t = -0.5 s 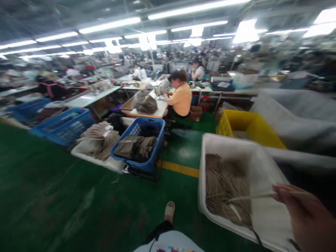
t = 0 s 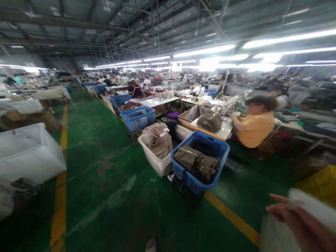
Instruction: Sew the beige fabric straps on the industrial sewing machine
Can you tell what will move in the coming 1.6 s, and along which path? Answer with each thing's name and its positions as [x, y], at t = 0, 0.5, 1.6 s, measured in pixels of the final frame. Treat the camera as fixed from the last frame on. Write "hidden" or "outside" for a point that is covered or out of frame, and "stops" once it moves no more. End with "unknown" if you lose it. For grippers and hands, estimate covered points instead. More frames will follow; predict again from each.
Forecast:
beige fabric strap: hidden [117, 143] [116, 116]
white handheld device: hidden [85, 220] [106, 130]

